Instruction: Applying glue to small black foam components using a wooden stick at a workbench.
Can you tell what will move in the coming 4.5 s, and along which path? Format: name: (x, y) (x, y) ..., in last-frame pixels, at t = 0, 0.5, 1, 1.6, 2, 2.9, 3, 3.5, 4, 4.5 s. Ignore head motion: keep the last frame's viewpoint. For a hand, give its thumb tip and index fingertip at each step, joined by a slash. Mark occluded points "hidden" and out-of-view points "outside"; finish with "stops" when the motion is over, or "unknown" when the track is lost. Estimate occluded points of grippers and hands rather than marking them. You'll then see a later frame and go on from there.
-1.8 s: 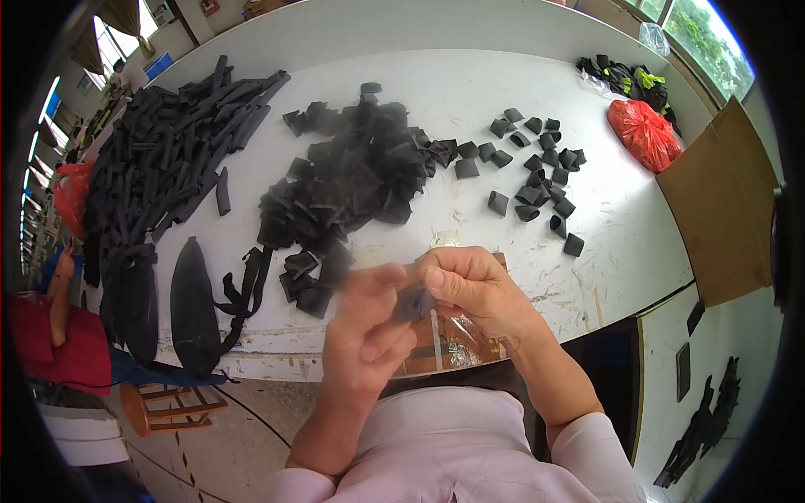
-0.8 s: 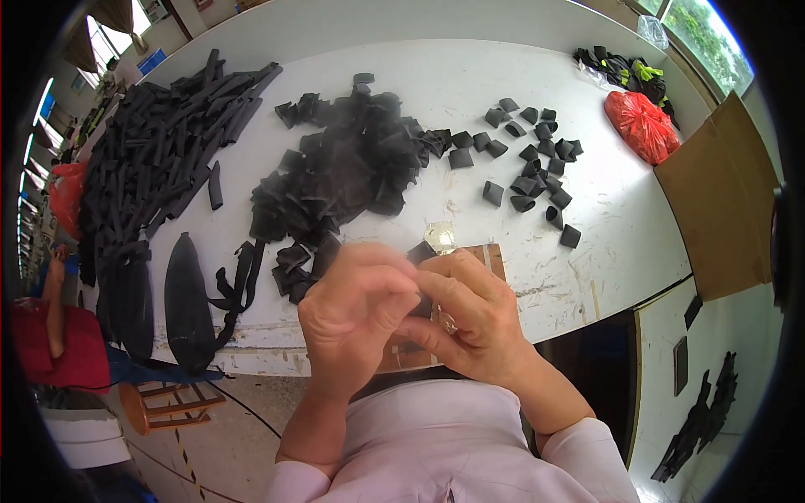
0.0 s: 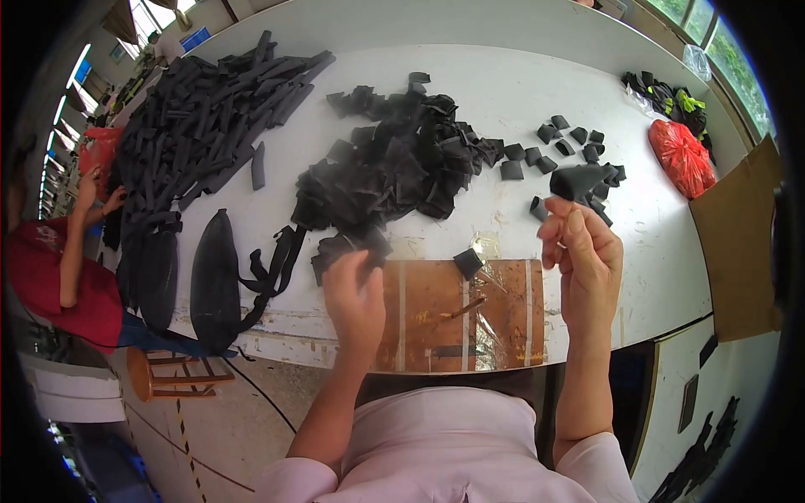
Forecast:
small black foam sleeve: (468, 263) (468, 263) (485, 239) (498, 223) stops
bunch of black foam pieces: (345, 251) (345, 252) (379, 287) (353, 291) stops
small black foam sleeve: hidden hidden hidden (412, 319) (436, 343) (463, 331) (462, 309) (481, 309) (478, 297) (451, 299)
left hand: (384, 274)/(367, 253) (357, 249)/(358, 240) (395, 289)/(402, 264) (401, 309)/(396, 306) (439, 356)/(433, 355) (436, 327)/(446, 304) (431, 306)/(450, 287) (471, 305)/(473, 282) (468, 292)/(470, 284) (403, 297)/(423, 286)
right hand: (556, 234)/(539, 230) (470, 321)/(475, 314) (505, 251)/(500, 239) (456, 359)/(459, 348) (444, 366)/(450, 345) (491, 301)/(479, 326) (486, 271)/(480, 306) (472, 325)/(489, 285) (469, 313)/(482, 299) (470, 323)/(480, 299)

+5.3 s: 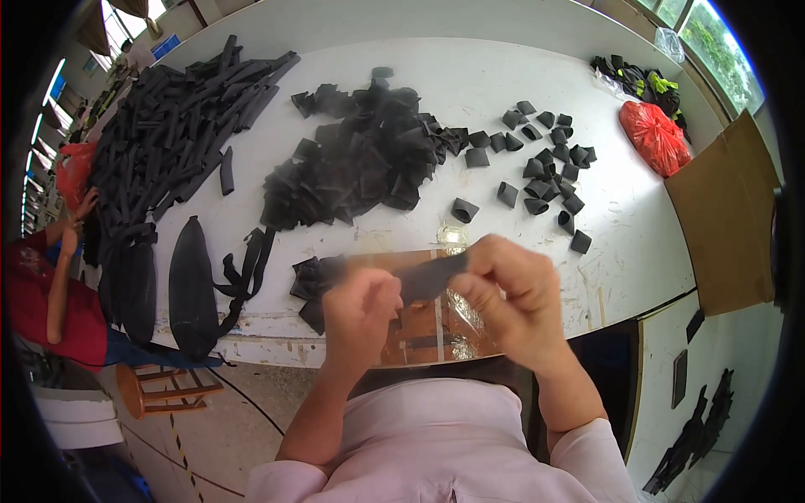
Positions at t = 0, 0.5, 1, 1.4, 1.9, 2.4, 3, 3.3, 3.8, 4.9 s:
small black foam sleeve: hidden (391, 315) (422, 327) (419, 326) (422, 330) (465, 309) (445, 287) (430, 283) (423, 295) (417, 292)
left hand: (397, 284)/(395, 286) (382, 328)/(383, 316) (398, 338)/(401, 322) (407, 337)/(407, 331) (408, 334)/(404, 317) (368, 301)/(380, 281) (410, 296)/(415, 277) (397, 281)/(400, 264) (391, 291)/(409, 257) (422, 293)/(407, 248)
right hand: (474, 261)/(471, 262) (419, 338)/(424, 338) (427, 315)/(417, 320) (429, 321)/(433, 316) (431, 326)/(432, 320) (488, 276)/(480, 312) (463, 261)/(456, 288) (447, 258)/(443, 284) (444, 261)/(442, 292) (445, 281)/(446, 274)

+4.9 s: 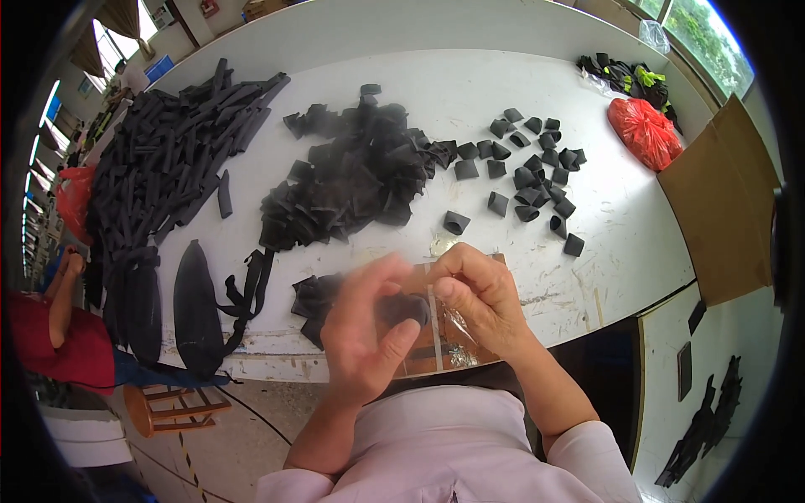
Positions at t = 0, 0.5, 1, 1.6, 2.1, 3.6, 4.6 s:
small black foam sleeve: (405, 308) (392, 307) (539, 150) hidden hidden hidden hidden
small black foam sleeve: (393, 305) (393, 305) (393, 305) (411, 344) (422, 374) (418, 335) (397, 306)
left hand: (409, 309)/(392, 267) (354, 302)/(359, 303) (380, 301)/(370, 282) (401, 356)/(398, 342) (419, 365)/(420, 355) (401, 328)/(401, 312) (358, 310)/(364, 299)
right hand: (431, 296)/(433, 288) (418, 321)/(429, 300) (496, 232)/(476, 241) (427, 342)/(424, 333) (432, 370)/(432, 363) (433, 320)/(438, 338) (417, 325)/(426, 298)

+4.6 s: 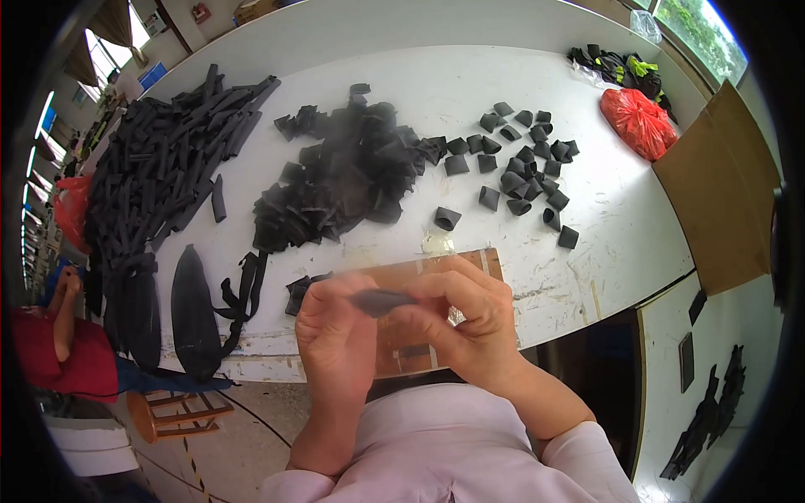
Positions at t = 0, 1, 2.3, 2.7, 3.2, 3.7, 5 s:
small black foam sleeve: (381, 302) (408, 300) hidden hidden hidden hidden hidden
small black foam sleeve: hidden hidden (404, 316) (406, 340) (404, 336) (398, 309) (390, 301)
left hand: (342, 306)/(349, 296) (401, 301)/(403, 290) (392, 327)/(388, 322) (391, 342)/(390, 321) (377, 327)/(382, 305) (376, 313)/(388, 276) (366, 307)/(365, 293)
right hand: (404, 321)/(411, 293) (412, 309)/(417, 298) (410, 330)/(412, 316) (417, 334)/(415, 330) (424, 318)/(424, 340) (408, 288)/(413, 305) (417, 311)/(414, 295)

